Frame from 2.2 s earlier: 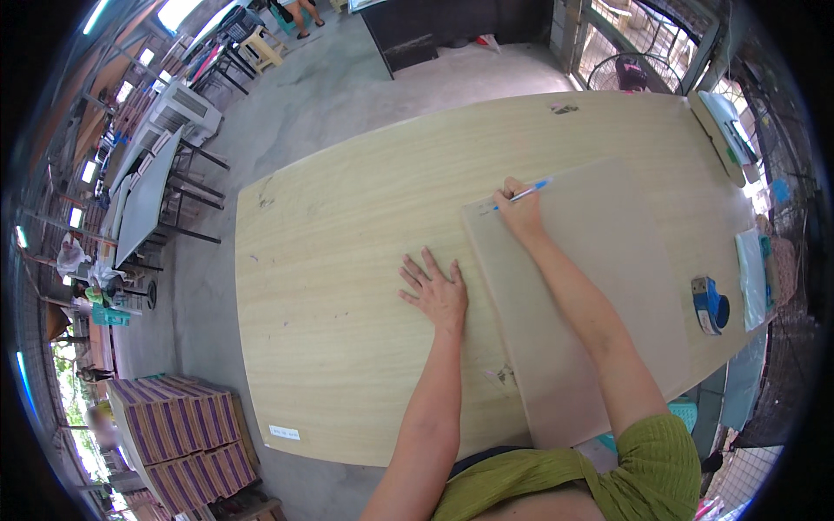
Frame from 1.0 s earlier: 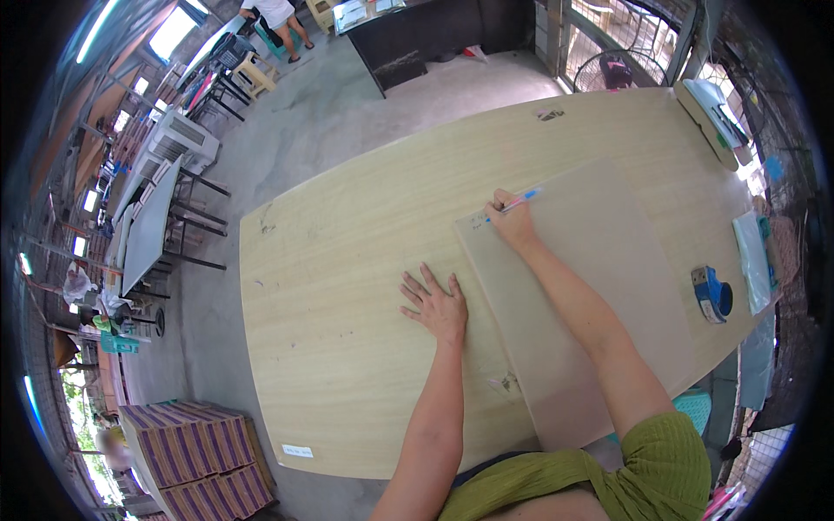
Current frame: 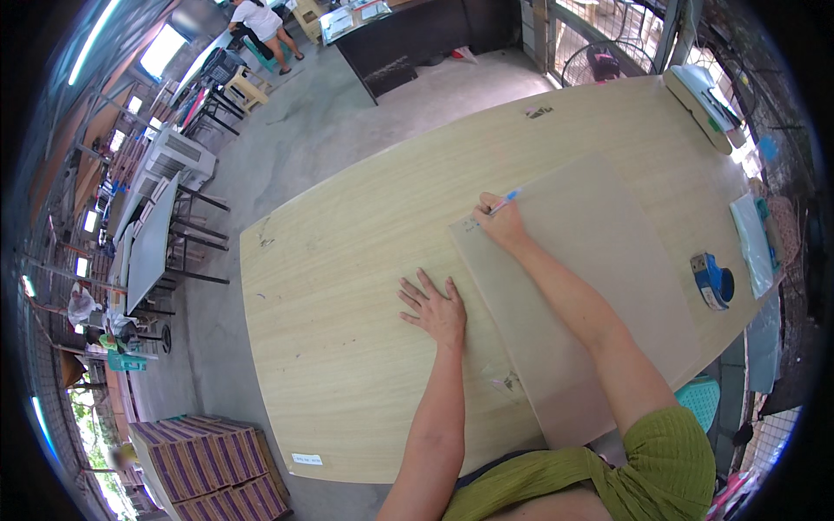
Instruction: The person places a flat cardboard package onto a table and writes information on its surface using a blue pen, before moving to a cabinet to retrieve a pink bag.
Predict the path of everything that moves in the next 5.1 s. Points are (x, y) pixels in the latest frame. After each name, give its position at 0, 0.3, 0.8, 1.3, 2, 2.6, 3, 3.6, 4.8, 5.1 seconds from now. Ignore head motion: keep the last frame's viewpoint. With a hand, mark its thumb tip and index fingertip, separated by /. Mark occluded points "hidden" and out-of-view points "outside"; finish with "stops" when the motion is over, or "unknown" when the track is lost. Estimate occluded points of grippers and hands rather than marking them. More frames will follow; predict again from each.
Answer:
blue ballpoint pen: (502, 203) (503, 202) (501, 202) (502, 202) (517, 196) (523, 190) (523, 191) (512, 203) (507, 204) (505, 204)
right hand: (477, 210)/(489, 212) (478, 208)/(489, 211) (478, 208)/(490, 211) (478, 208)/(491, 212) (487, 197)/(501, 205) (490, 184)/(507, 196) (486, 187)/(504, 198) (469, 203)/(488, 207) (479, 210)/(494, 213) (478, 210)/(491, 212)

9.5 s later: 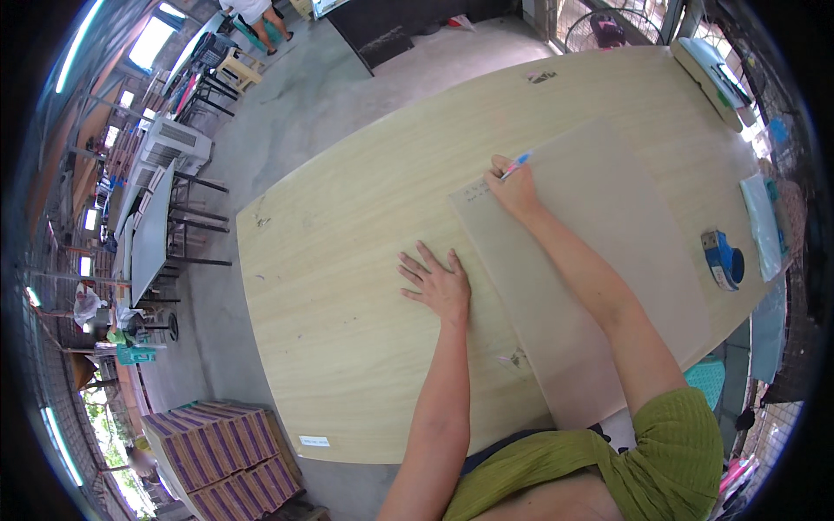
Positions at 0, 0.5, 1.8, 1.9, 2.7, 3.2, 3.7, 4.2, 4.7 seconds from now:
blue ballpoint pen: (513, 168) (514, 165) (519, 166) (519, 166) (524, 154) (548, 145) (557, 143) (555, 141) (551, 141)
right hand: (491, 173)/(502, 174) (492, 171)/(503, 173) (495, 170)/(507, 172) (496, 170)/(507, 172) (493, 148)/(513, 160) (517, 127)/(529, 144) (541, 119)/(542, 136) (524, 124)/(535, 140) (511, 131)/(528, 143)

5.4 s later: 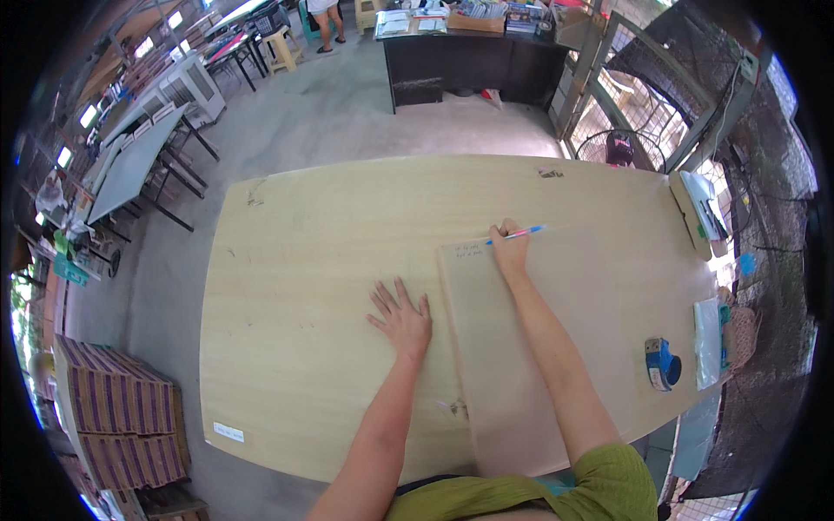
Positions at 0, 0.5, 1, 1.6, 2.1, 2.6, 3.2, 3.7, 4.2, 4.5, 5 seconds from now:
blue ballpoint pen: (516, 234) (510, 234) (504, 234) (508, 233) (509, 233) (513, 234) (515, 235) (517, 233) (623, 400) (623, 477) (677, 383)
flat brown cardboard package: (538, 341) (538, 341) (538, 341) (538, 341) (538, 341) (538, 341) (538, 341) (538, 341) (538, 341) (538, 341) (535, 359)
right hand: (492, 227)/(506, 238) (489, 228)/(498, 238) (487, 231)/(494, 237) (487, 231)/(494, 236) (489, 231)/(497, 236) (492, 230)/(500, 235) (497, 229)/(504, 238) (499, 228)/(507, 236) (608, 383)/(607, 371) (630, 468)/(621, 459) (686, 380)/(676, 370)

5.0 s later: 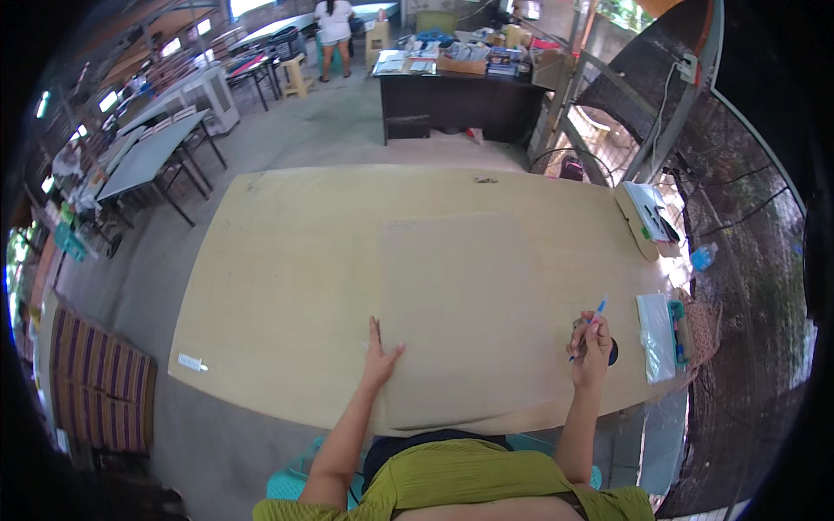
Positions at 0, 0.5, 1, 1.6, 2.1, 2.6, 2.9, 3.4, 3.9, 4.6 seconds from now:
blue ballpoint pen: (588, 328) (657, 349) (671, 324) (611, 343) (613, 391) (637, 333) (574, 437) (560, 435) (519, 368) (657, 311)
flat brown cardboard package: (459, 319) (458, 315) (451, 309) (483, 325) stops
left hand: (403, 344)/(375, 317) (386, 345)/(363, 337) (379, 344)/(357, 345) (602, 345)/(601, 320) (596, 416)/(580, 413) (484, 500)/(473, 487) (493, 508)/(485, 483) (519, 475)/(510, 455) (506, 411)/(495, 389) (388, 353)/(362, 346)
right hand: (597, 323)/(585, 316) (655, 354)/(655, 346) (670, 323)/(665, 320) (606, 336)/(600, 334) (608, 393)/(592, 393) (675, 312)/(651, 322) (603, 427)/(573, 428) (565, 442)/(538, 433) (523, 360)/(499, 354) (656, 322)/(660, 307)

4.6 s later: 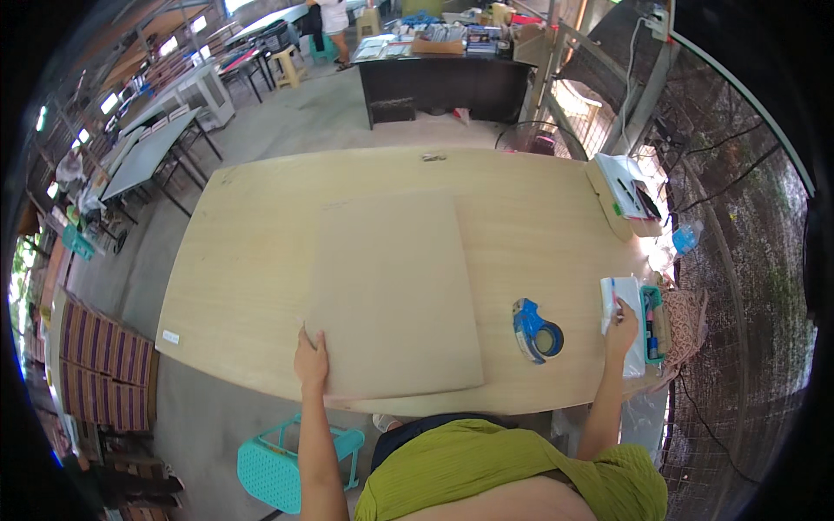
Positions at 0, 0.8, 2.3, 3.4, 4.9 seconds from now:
blue ballpoint pen: (615, 302) (645, 322) hidden hidden hidden
left hand: (319, 334)/(299, 328) (305, 338)/(289, 333) (306, 342)/(298, 333) (314, 361)/(303, 355) (299, 313)/(283, 301)
right hand: (613, 315)/(618, 298) (651, 328)/(659, 316) (509, 336)/(519, 314) (452, 316)/(463, 291) (475, 281)/(470, 274)

